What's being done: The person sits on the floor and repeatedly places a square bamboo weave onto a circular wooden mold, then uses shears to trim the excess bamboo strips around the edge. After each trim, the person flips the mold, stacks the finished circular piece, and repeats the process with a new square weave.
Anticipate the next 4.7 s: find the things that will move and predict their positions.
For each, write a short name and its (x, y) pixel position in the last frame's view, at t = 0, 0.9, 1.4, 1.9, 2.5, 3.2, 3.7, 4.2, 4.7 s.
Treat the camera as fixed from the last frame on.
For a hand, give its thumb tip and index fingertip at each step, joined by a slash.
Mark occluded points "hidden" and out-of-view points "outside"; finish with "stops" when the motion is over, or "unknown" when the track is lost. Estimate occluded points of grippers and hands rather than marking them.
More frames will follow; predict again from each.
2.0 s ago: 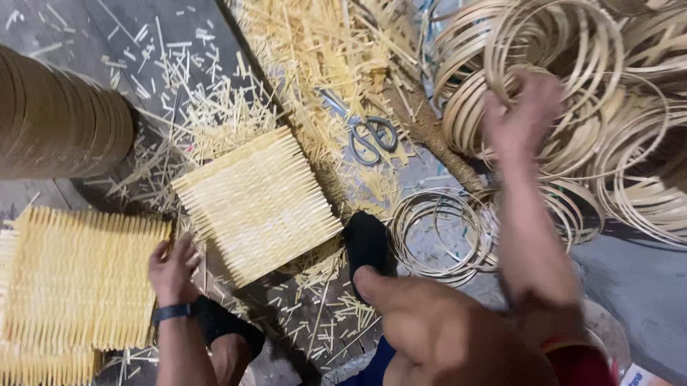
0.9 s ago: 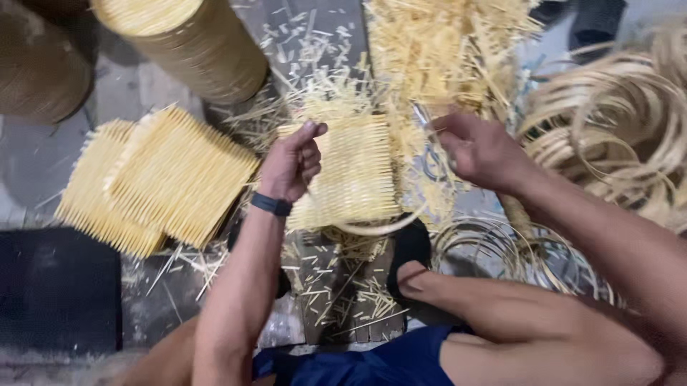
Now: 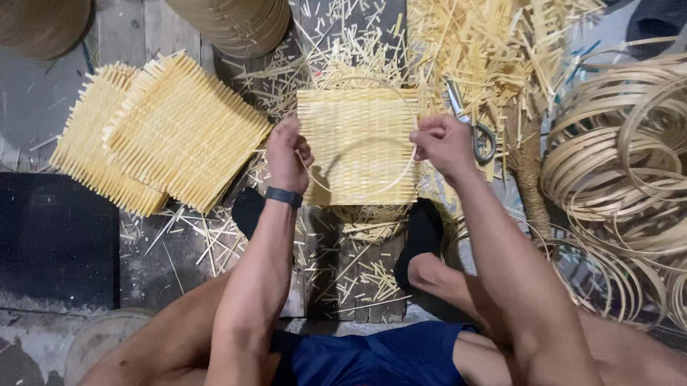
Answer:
square bamboo weave: (357, 146) (357, 146) (357, 146) (359, 147) (356, 148) (361, 152) (358, 159) (383, 129) (354, 157)
thin bamboo ring: (357, 137) (356, 152) (356, 156) (360, 157) (357, 150) (361, 156) (358, 161) (381, 129) (352, 159)
round wooden mold: hidden hidden hidden hidden hidden hidden hidden (381, 140) (351, 158)
metal shears: (465, 121) (465, 121) (465, 121) (465, 121) (465, 121) (465, 121) (465, 121) (465, 121) (451, 123)
left hand: (293, 124)/(298, 129) (311, 152)/(305, 149) (311, 154)/(306, 152) (340, 118)/(337, 104) (351, 101)/(349, 105) (332, 100)/(319, 93) (315, 133)/(306, 141) (356, 132)/(362, 117) (354, 183)/(319, 156)
right hand: (412, 136)/(416, 128) (403, 146)/(405, 141) (404, 151)/(409, 147) (335, 196)/(345, 151) (361, 125)/(366, 108) (338, 94)/(343, 103) (333, 99)/(343, 101) (514, 151)/(519, 148) (447, 160)/(465, 144)

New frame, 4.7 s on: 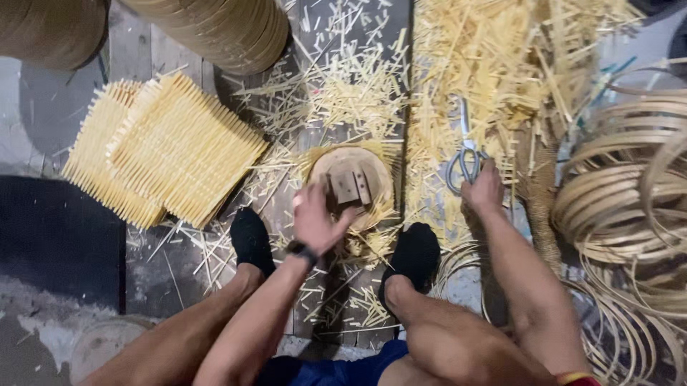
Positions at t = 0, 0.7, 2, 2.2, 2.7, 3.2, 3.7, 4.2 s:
square bamboo weave: (351, 188) (358, 186) (356, 202) (356, 201) (360, 198) (356, 195) (357, 194) (349, 192)
thin bamboo ring: (351, 188) (358, 184) (356, 202) (356, 201) (360, 198) (356, 195) (357, 194) (349, 192)
round wooden mold: (350, 187) (359, 183) (359, 201) (358, 199) (362, 198) (359, 194) (358, 194) (350, 192)
metal shears: (468, 145) (452, 194) (406, 174) (419, 175) (406, 169) (409, 168) (415, 172) (414, 173)
left hand: (352, 213)/(317, 184) (373, 209)/(343, 158) (365, 228)/(371, 173) (371, 218)/(339, 170) (355, 226)/(363, 174) (374, 215)/(337, 167) (359, 228)/(356, 169) (370, 210)/(334, 165)
right hand: (463, 183)/(485, 167) (442, 214)/(462, 212) (422, 186)/(433, 174) (428, 186)/(440, 175) (422, 185)/(433, 166) (417, 186)/(431, 167) (429, 189)/(440, 171) (427, 191)/(443, 186)

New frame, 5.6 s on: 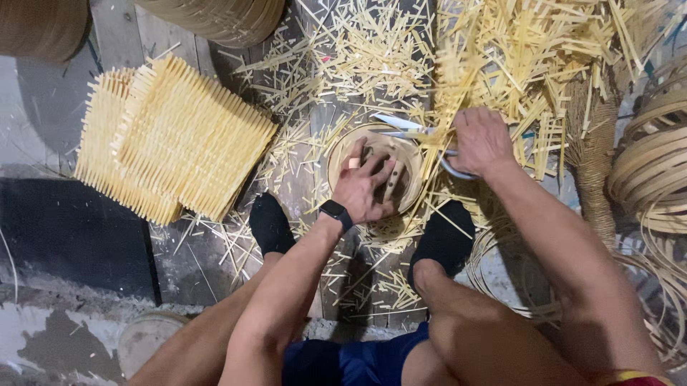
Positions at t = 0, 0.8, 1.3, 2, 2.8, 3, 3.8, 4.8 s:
square bamboo weave: (375, 172) (384, 179) (388, 184) (392, 179) (380, 155) (386, 141) (353, 151) outside
thin bamboo ring: (375, 172) (384, 179) (388, 184) (392, 179) (383, 155) (390, 141) (353, 151) outside
round wooden mold: (376, 172) (384, 180) (387, 184) (390, 176) (399, 155) (406, 152) (516, 140) (515, 138)
metal shears: (432, 134) (516, 110) stops
left hand: (389, 209)/(392, 160) (376, 137)/(372, 127) (379, 136)/(375, 130) (345, 167)/(348, 167) (358, 173)/(350, 151) (365, 170)/(363, 147) (361, 149)/(339, 132) outside
right hand: (450, 156)/(467, 128) (438, 165)/(441, 160) (429, 166)/(436, 168) (437, 180)/(434, 180) (394, 178)/(427, 140) (405, 159)/(396, 153) (490, 160)/(568, 123) (488, 158)/(564, 122)

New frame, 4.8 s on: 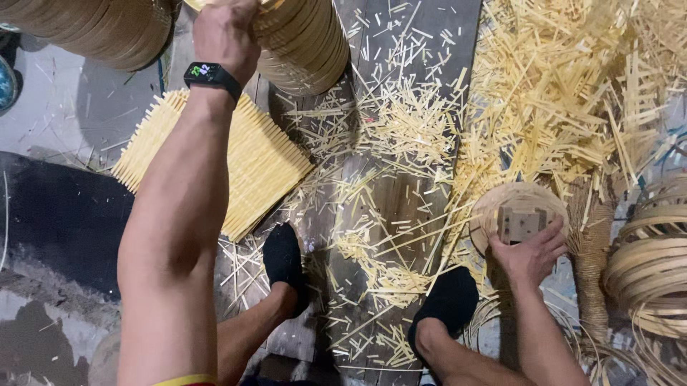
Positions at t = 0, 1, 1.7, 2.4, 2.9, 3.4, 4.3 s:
round wooden mold: (521, 223) (412, 209) (400, 206) hidden hidden hidden hidden
square bamboo weave: (242, 163) (242, 163) (231, 147) (404, 207) (408, 203) (411, 209) (411, 209)
thin bamboo ring: hidden hidden hidden hidden hidden outside (469, 272)
left hand: (243, 18)/(258, 9) (373, 190)/(376, 188) (258, 177)/(256, 181) (366, 221)/(355, 200) (355, 202)/(341, 198) (318, 181)/(299, 167) (400, 160)/(427, 163)
right hand: (495, 235)/(564, 218) (466, 215)/(448, 202) (455, 227)/(447, 224) (446, 223)/(448, 213) (475, 222)/(485, 214) outside (666, 339)/(623, 299)

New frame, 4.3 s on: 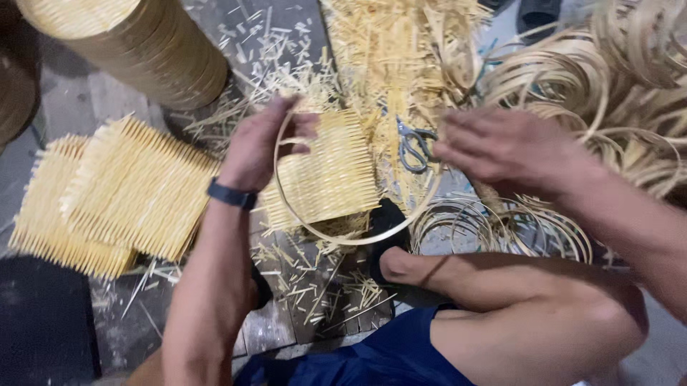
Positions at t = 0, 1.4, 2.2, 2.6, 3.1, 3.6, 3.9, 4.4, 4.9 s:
square bamboo weave: (320, 172) (320, 172) (320, 172) (320, 172) (320, 172) (322, 157) (324, 155) (325, 168) (325, 165)
thin bamboo ring: (356, 166) (311, 163) (320, 170) (323, 174) (323, 178) (324, 164) (325, 165) (327, 173) (327, 171)
left hand: (271, 98)/(298, 103) (245, 162)/(255, 154) (279, 182)/(272, 176) (282, 186)/(275, 181) (285, 183)/(277, 177) (306, 132)/(305, 129) (304, 131)/(304, 130) (306, 128)/(305, 141) (289, 135)/(275, 132)
right hand: (475, 146)/(445, 133) (360, 140)/(359, 141) (357, 156)/(357, 150) (361, 160)/(363, 155) (353, 169)/(357, 156) (309, 220)/(304, 184) (305, 212)/(300, 189) (324, 130)/(327, 135) (293, 135)/(303, 139)

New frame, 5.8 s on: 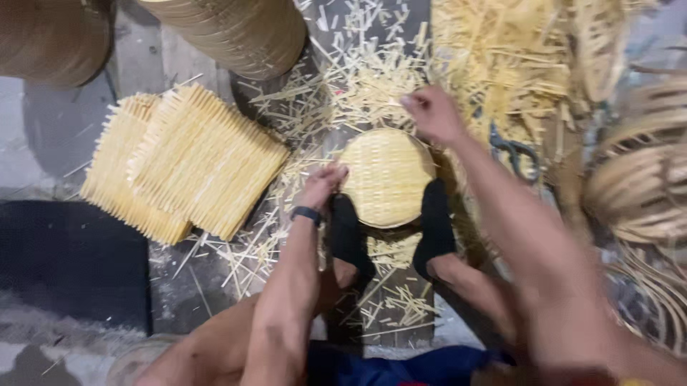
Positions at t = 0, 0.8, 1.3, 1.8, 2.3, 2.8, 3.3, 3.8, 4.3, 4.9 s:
round wooden mold: hidden (387, 169) (369, 168) (384, 176) (385, 173) (384, 162) (384, 169) (389, 172) (387, 177) (383, 178)
metal shears: (497, 139) (497, 139) (497, 139) (497, 139) (484, 150) (455, 193) (448, 171) (442, 162) (432, 156) (442, 162)
square bamboo weave: (385, 178) (390, 170) (371, 169) (382, 177) (383, 173) (385, 160) (386, 168) (391, 170) (390, 175) (386, 177)
thin bamboo ring: (385, 178) (387, 169) (371, 168) (384, 176) (385, 173) (384, 162) (384, 169) (389, 172) (387, 177) (383, 178)
left hand: (342, 169)/(340, 168) (371, 198)/(356, 177) (317, 178)/(301, 169) (370, 183)/(348, 166) (406, 189)/(392, 146) (403, 176)/(382, 144) (399, 180)/(382, 151) (397, 189)/(391, 156) (393, 199)/(392, 162) (403, 205)/(382, 163)
right hand: (401, 101)/(410, 107) (483, 176)/(506, 157) (358, 187)/(375, 136) (419, 173)/(432, 138) (483, 188)/(497, 172) (456, 216)/(477, 204) (449, 186)/(465, 177) (443, 179)/(466, 164) (442, 171)/(457, 155) (448, 173)/(460, 158)

